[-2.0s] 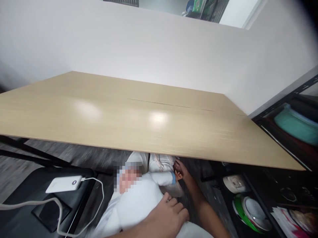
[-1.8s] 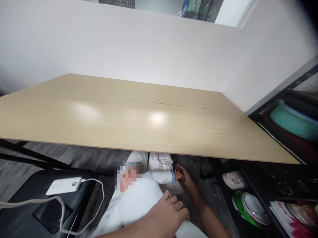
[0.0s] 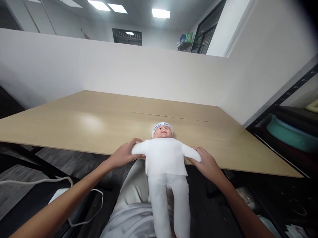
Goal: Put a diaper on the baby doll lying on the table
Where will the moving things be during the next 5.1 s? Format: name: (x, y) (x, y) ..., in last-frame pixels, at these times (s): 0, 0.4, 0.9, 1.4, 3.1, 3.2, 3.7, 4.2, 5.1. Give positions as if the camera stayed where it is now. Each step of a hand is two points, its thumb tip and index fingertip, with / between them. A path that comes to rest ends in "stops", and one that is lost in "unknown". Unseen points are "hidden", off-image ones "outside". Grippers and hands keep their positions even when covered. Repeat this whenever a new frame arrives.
baby doll in white clothes: (166, 169) (162, 141) (159, 117) (159, 111) (159, 112) (159, 112) (159, 112) (159, 112) (157, 106)
white disposable diaper: hidden hidden hidden hidden (164, 187) (161, 185) (158, 184) (155, 171) (154, 153)
left hand: (145, 155)/(142, 144) (142, 137)/(138, 132) (146, 115)/(141, 110) (143, 112)/(141, 108) (156, 207)/(155, 189) (154, 196)/(154, 183) (153, 183)/(150, 180) (142, 166)/(145, 163) (160, 130)/(167, 129)
right hand: (190, 155)/(189, 151) (180, 139)/(182, 138) (176, 120)/(176, 117) (174, 116)/(177, 112) (170, 208)/(175, 190) (167, 199)/(173, 183) (165, 182)/(174, 172) (153, 159)/(151, 146) (151, 160)/(149, 144)

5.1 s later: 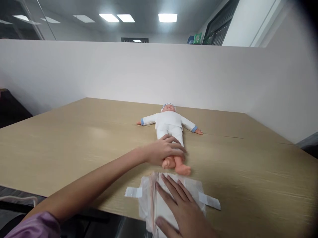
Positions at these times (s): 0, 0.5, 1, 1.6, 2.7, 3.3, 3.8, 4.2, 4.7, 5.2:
baby doll in white clothes: (169, 126) (173, 121) (171, 117) (173, 123) (172, 124) (172, 122) (172, 122) (171, 129) (170, 135) (170, 135)
white disposable diaper: (164, 212) (165, 176) (168, 167) (173, 153) (173, 153) (174, 137) (170, 126) (172, 139) (174, 145) (174, 145)
left hand: (173, 160)/(184, 158) (185, 120)/(186, 116) (184, 114)/(183, 111) (177, 147)/(180, 135) (154, 153)/(162, 148) (164, 131)/(161, 134) (164, 114)/(164, 120) (161, 127)/(160, 129) (185, 133)/(181, 131) (188, 144)/(182, 132)
right hand: (159, 221)/(155, 185) (157, 156)/(156, 144) unknown

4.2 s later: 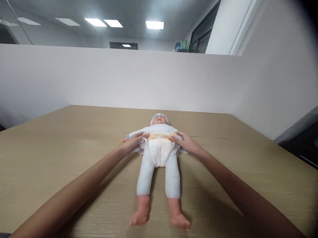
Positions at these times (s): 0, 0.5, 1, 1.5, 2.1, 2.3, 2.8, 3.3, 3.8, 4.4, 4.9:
white disposable diaper: (160, 149) (163, 155) (163, 156) (163, 155) (164, 155) (165, 156) (159, 153) (153, 156) (154, 155) (151, 159) (158, 154)
left hand: (150, 135)/(150, 137) (174, 141)/(171, 138) (179, 151)/(172, 139) (175, 150)/(172, 135) (168, 147)/(171, 132) (169, 147)/(171, 133) (140, 146)/(139, 143) (135, 146)/(129, 151) (151, 133)/(148, 142) (148, 150)/(147, 151) (159, 165)/(149, 165)
right hand: (171, 138)/(171, 137) (182, 151)/(188, 151) (183, 139)/(187, 146) (168, 138)/(173, 143) (173, 147)/(170, 140) (173, 148)/(169, 137) (173, 150)/(167, 139) (147, 143)/(154, 142) (150, 137)/(155, 142) (159, 146)/(158, 145) (164, 165)/(166, 164)

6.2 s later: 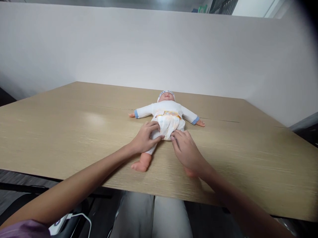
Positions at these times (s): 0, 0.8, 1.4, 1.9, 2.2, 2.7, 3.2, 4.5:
white disposable diaper: (167, 125) (166, 126) (166, 127) (166, 127) (166, 127) (166, 127) (166, 126) outside
left hand: (164, 136)/(161, 135) (164, 135)/(154, 128) (163, 132)/(162, 132) (161, 128)/(162, 129) (161, 128)/(161, 129) (161, 128)/(161, 130) (160, 127)/(160, 128) (152, 114)/(146, 113)
right hand: (173, 137)/(169, 141) (173, 137)/(176, 135) (171, 138)/(172, 136) (171, 138)/(172, 136) (171, 138)/(174, 132) (174, 133)/(178, 135) (174, 131)/(174, 134) (183, 118)/(182, 117)

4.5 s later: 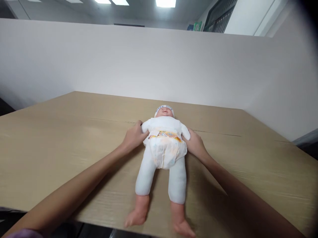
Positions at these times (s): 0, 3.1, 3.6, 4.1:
baby doll in white clothes: (165, 139) outside stops
left hand: (150, 130)/(144, 127) outside outside outside
right hand: (182, 134)/(181, 132) outside outside outside

